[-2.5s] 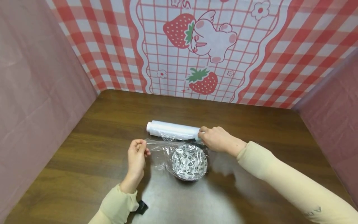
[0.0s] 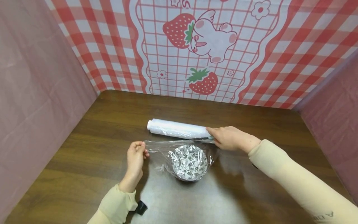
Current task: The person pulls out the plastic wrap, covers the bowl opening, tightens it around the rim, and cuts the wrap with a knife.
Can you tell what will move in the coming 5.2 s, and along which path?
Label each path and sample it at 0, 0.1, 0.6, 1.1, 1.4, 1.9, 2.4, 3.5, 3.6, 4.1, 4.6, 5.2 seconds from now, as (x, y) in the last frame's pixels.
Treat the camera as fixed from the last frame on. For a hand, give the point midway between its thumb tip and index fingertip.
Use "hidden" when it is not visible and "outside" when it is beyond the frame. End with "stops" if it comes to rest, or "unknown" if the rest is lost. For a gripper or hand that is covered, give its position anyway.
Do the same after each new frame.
knife with mint-green handle: (210, 139) (210, 138) (210, 137) (213, 135) (212, 136) (210, 137) (215, 140) (217, 137) (217, 137) (222, 141) (223, 139) (225, 138)
right hand: (213, 134) (214, 134) (217, 137) (219, 135) (218, 136) (217, 137) (220, 139) (222, 135) (222, 134) (228, 141) (230, 139) (231, 137)

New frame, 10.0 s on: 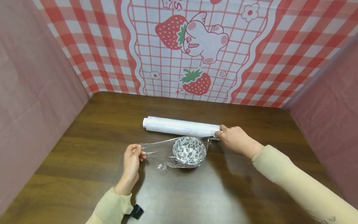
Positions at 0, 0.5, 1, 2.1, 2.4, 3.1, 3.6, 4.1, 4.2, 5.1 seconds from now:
knife with mint-green handle: (216, 138) (220, 135) (223, 131) (225, 138) (224, 139) (226, 135) (226, 136) (227, 135) (226, 136) (224, 134)
clear plastic wrap sheet: (176, 152) (175, 154) (174, 154) (174, 155) (176, 155) (181, 155) (181, 155) stops
left hand: (144, 146) (144, 147) (143, 148) (143, 150) (146, 154) (160, 157) (160, 172) (174, 154) (173, 154) (199, 128)

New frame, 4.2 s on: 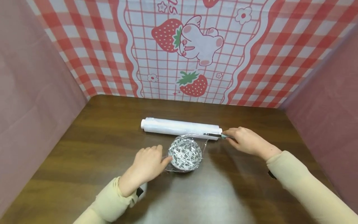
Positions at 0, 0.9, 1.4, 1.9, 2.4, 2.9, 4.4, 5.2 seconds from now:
left hand: (170, 155) (197, 129) (199, 130) stops

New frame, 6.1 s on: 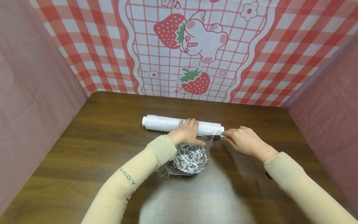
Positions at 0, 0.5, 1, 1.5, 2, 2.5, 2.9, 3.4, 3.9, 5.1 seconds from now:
knife with mint-green handle: (222, 137) (220, 140) (226, 141) (230, 142) (239, 146) (243, 146) (250, 151) (256, 156) (258, 164) (260, 166)
right hand: (226, 137) (224, 139) (229, 141) (234, 143) (243, 147) (245, 147) (252, 151) (258, 157) (259, 161) (214, 145)

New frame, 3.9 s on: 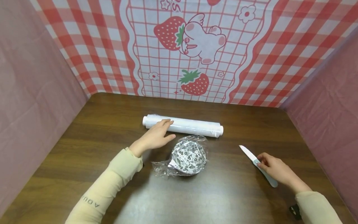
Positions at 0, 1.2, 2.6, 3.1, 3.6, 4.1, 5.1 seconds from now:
left hand: (178, 128) (185, 148) (188, 143) (191, 137) (194, 138) (193, 139) (188, 140)
right hand: (258, 161) (213, 145) (194, 141) (198, 143) (201, 153) (200, 158) (203, 159)

